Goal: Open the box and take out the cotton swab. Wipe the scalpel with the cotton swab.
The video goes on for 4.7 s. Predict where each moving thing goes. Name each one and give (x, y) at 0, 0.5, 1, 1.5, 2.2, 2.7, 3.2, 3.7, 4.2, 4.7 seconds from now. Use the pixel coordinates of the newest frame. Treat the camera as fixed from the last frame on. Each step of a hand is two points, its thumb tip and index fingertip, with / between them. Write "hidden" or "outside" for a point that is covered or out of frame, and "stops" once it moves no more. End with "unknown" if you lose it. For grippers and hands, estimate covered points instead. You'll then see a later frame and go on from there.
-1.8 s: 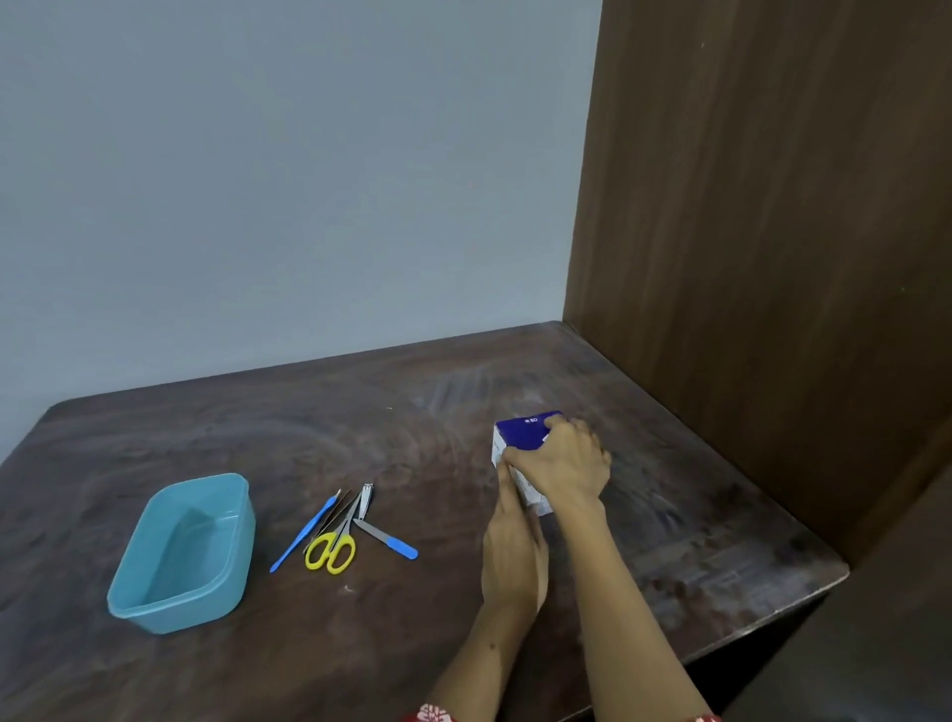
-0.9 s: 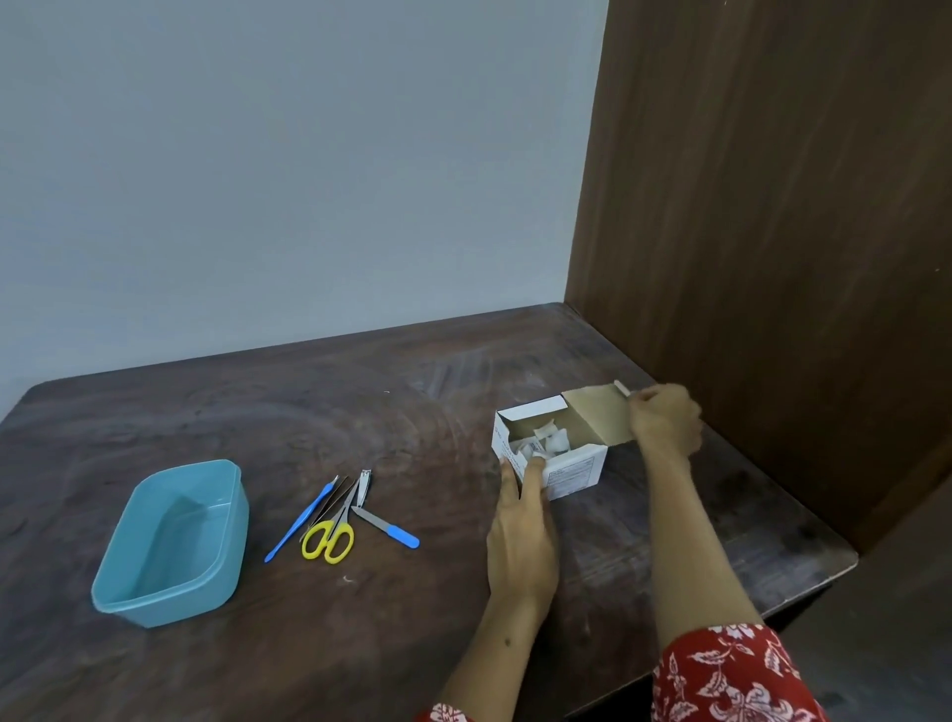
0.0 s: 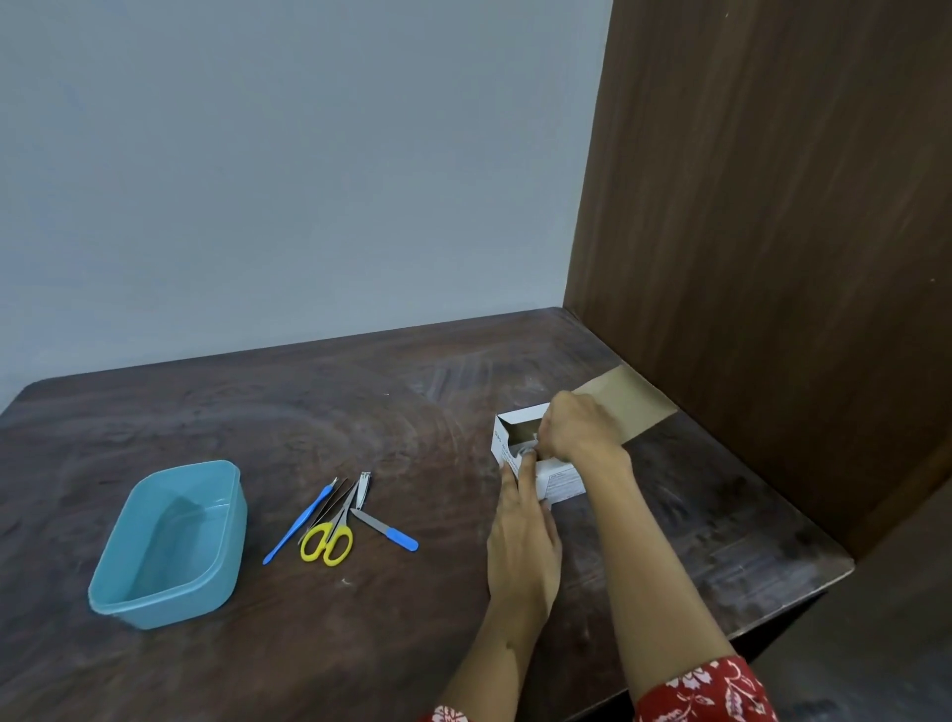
small white cotton swab: hidden hidden (568, 392) (562, 411) (554, 438) (473, 451) (411, 451) (355, 451) (338, 473) (345, 471)
blue-handled metal scalpel: (385, 530) (385, 530) (385, 530) (385, 530) (385, 530) (385, 530) (376, 524) (347, 457) (328, 480) (339, 476)
left hand: (548, 496)/(531, 444) (551, 494)/(525, 447) (551, 503)/(528, 450) (541, 502)/(532, 450) (546, 501)/(512, 445) (452, 540)/(434, 483) (300, 619)/(318, 587) (340, 507)/(332, 466) (336, 502)/(335, 480) (340, 501)/(342, 484)
right hand: (547, 436)/(553, 422) (547, 435)/(547, 423) (574, 399)/(565, 385) (694, 394)/(654, 401) (528, 441)/(542, 427) (472, 455)/(464, 433) (381, 524)/(394, 520) (348, 462)/(347, 455) (327, 482)/(337, 472) (347, 472)/(345, 469)

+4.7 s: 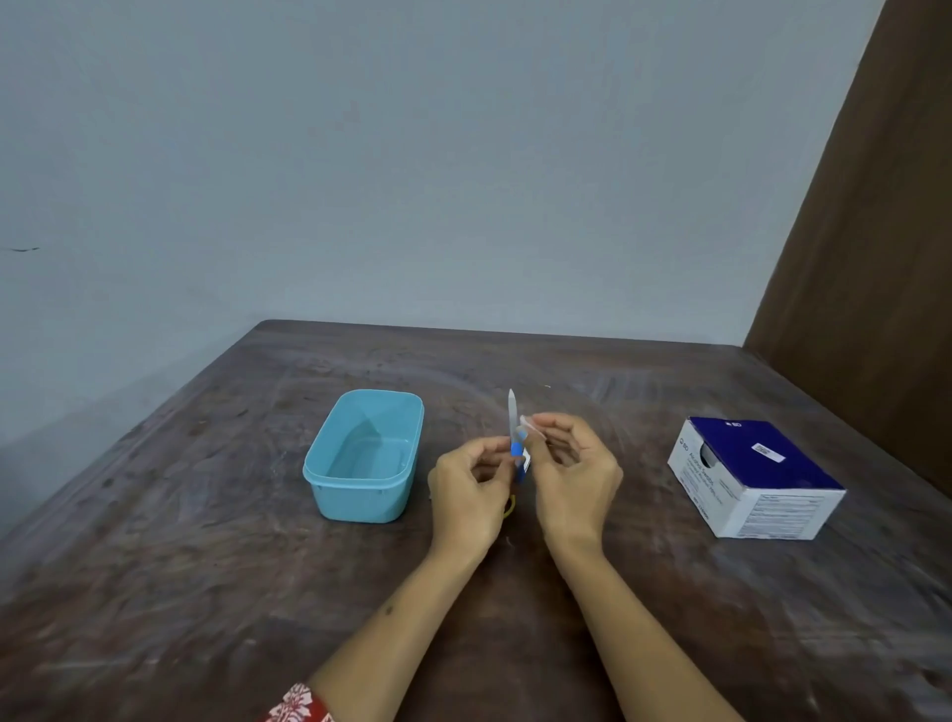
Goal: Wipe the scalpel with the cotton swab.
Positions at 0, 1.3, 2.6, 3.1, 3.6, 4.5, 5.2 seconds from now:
small white cotton swab: (528, 426) (498, 442) (495, 457) (494, 455) (497, 452) (496, 439) (493, 455)
blue-handled metal scalpel: (515, 435) (501, 425) (499, 439) (497, 435) (490, 431) (491, 427) (494, 440)
left hand: (512, 460)/(516, 442) (487, 452)/(497, 415) (486, 419)/(493, 418) (478, 412)/(486, 410) (473, 409)/(479, 408) (479, 418)/(485, 414) (483, 415)/(489, 413)
right hand: (527, 430)/(532, 422) (498, 442)/(499, 435) (507, 455)/(494, 452) (505, 453)/(500, 432) (513, 454)/(520, 411) (496, 446)/(519, 425) (503, 461)/(512, 435)

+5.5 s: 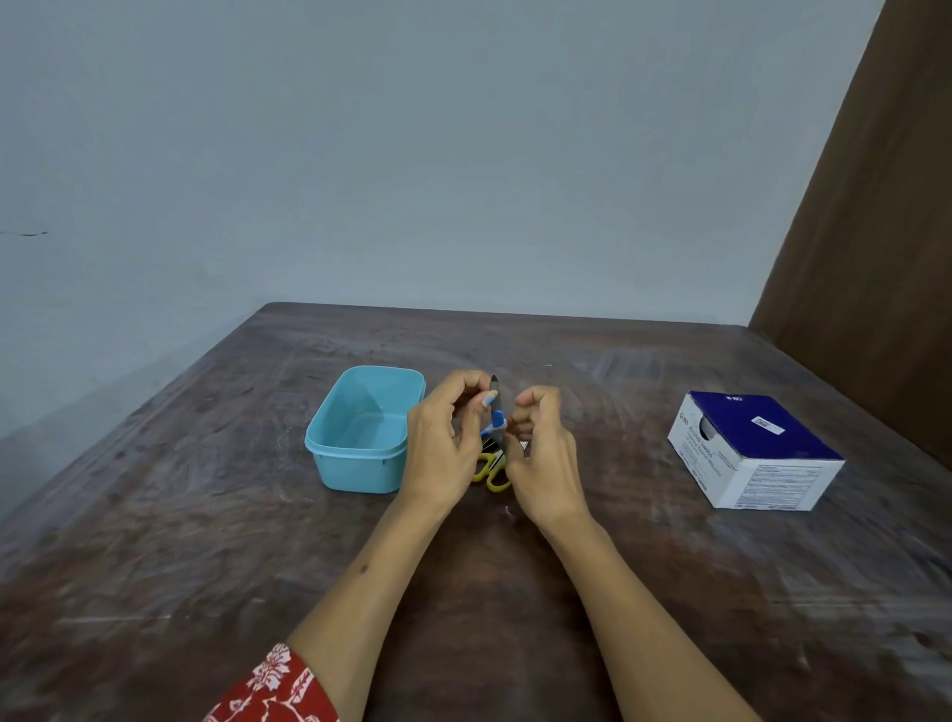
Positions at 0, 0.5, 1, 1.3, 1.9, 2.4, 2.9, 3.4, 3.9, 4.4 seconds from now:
small white cotton swab: (495, 427) (494, 424) (497, 415) (503, 408) (499, 405) (505, 409) (520, 398) (522, 408) (521, 414) (507, 422)
blue-handled metal scalpel: (497, 411) (494, 409) (494, 405) (500, 407) (500, 409) (507, 421) (523, 435) (518, 434) (518, 435) (508, 416)
left hand: (484, 388)/(491, 387) (481, 386)/(487, 385) (481, 386)/(485, 381) (497, 394)/(495, 384) (496, 425)/(503, 398) (502, 442)/(512, 416) (513, 453)/(526, 428) (510, 455)/(526, 426) (510, 459)/(525, 432) (504, 453)/(520, 430)
right hand: (504, 433)/(513, 404) (503, 431)/(515, 401) (502, 423)/(518, 396) (512, 418)/(526, 401) (520, 412)/(507, 394) (520, 417)/(512, 400) (529, 412)/(521, 393) (526, 412)/(525, 405) (523, 418)/(525, 415) (511, 428)/(509, 418)

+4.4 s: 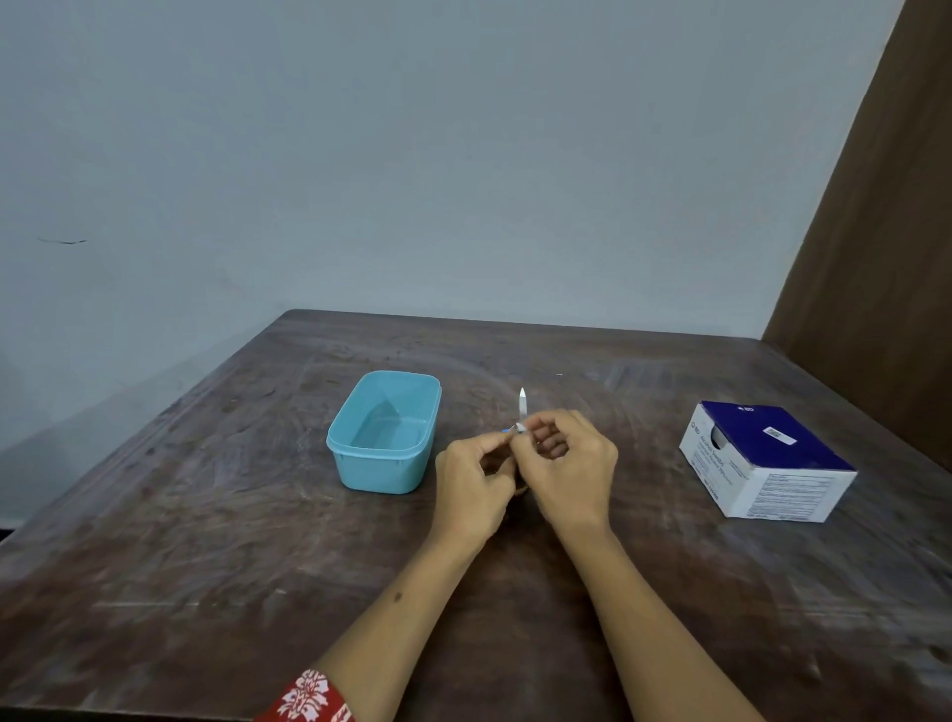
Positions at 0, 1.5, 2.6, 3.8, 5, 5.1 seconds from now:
small white cotton swab: (521, 427) (526, 420) (526, 418) (536, 409) stops
blue-handled metal scalpel: (522, 421) (526, 413) (528, 418) (531, 431) (527, 437) (532, 441)
right hand: (524, 433)/(523, 423) (528, 428)/(528, 417) (530, 427)/(527, 414) (539, 413)/(539, 404) (535, 421)/(531, 412) (542, 418)/(537, 405)

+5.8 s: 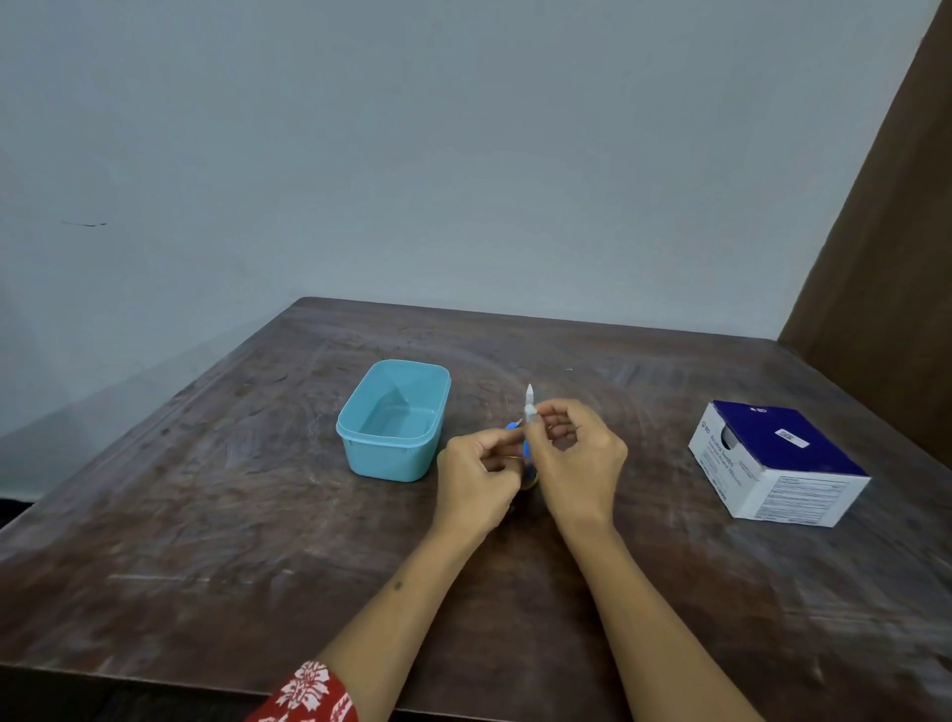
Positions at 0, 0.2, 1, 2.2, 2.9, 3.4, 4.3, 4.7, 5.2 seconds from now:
small white cotton swab: (530, 409) (531, 416) (534, 419) (536, 407) (533, 408) (542, 405) (535, 415) (523, 423) (518, 442)
blue-handled metal scalpel: (527, 435) (531, 416) (534, 415) (533, 441) (531, 438) (538, 446) (530, 434) (520, 427) (519, 423)
left hand: (514, 465)/(530, 433) (511, 469)/(530, 435) (507, 469)/(528, 435) (515, 469)/(530, 439) (513, 468)/(531, 437) (523, 474)/(535, 445) (524, 467)/(529, 430) (511, 465)/(517, 419) (501, 469)/(515, 421)
right hand: (536, 418)/(533, 412) (534, 421)/(535, 417) (535, 423)/(538, 421) (542, 415)/(539, 402) (539, 418)/(535, 405) (550, 411)/(545, 398) (536, 418)/(536, 413) (523, 428)/(522, 424) (515, 449)/(519, 447)

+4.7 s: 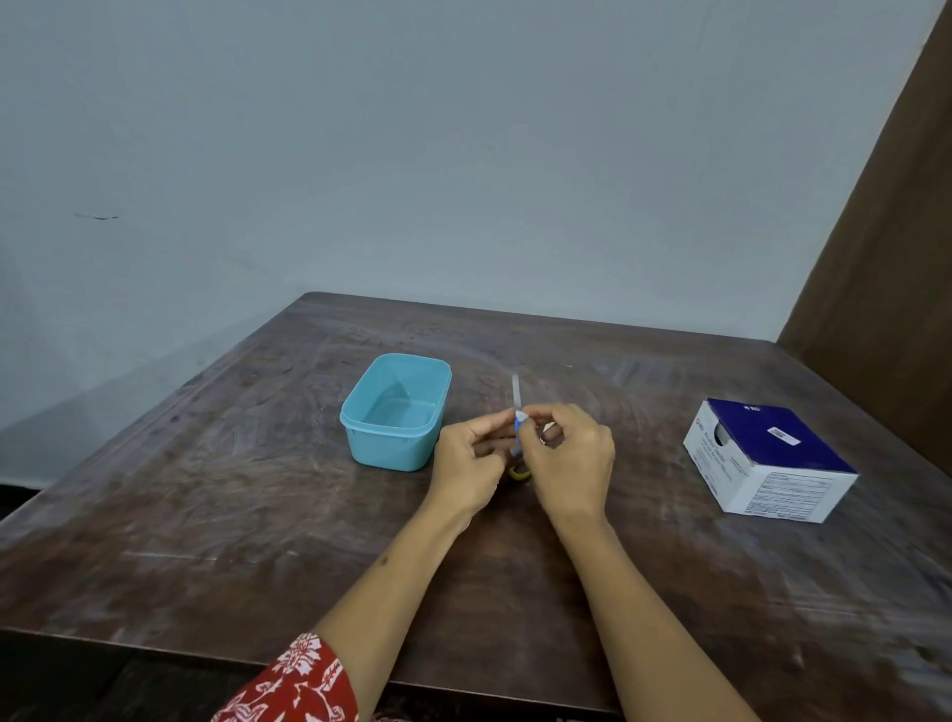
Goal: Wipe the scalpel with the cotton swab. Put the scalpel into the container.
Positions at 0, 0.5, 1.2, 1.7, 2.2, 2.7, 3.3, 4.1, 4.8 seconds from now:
small white cotton swab: (521, 415) (515, 434) (517, 430) (509, 436) (512, 425) hidden hidden (556, 422) (547, 418)
blue-handled metal scalpel: (518, 420) (517, 416) (517, 417) (515, 415) (513, 410) (513, 411) (513, 406) (523, 415) (422, 394)
left hand: (509, 456)/(515, 412) (498, 460)/(513, 414) (496, 442)/(514, 414) (500, 435)/(516, 411) (510, 425)/(524, 407) (512, 423)/(516, 405) (515, 421)/(520, 407) (517, 421)/(522, 407) (413, 403)/(397, 396)
right hand: (520, 420)/(520, 416) (513, 440)/(517, 438) (519, 434)/(519, 431) (510, 444)/(512, 441) (519, 437)/(516, 428) (514, 440)/(521, 445) (522, 437)/(520, 433) (553, 427)/(556, 426) (551, 420)/(551, 420)

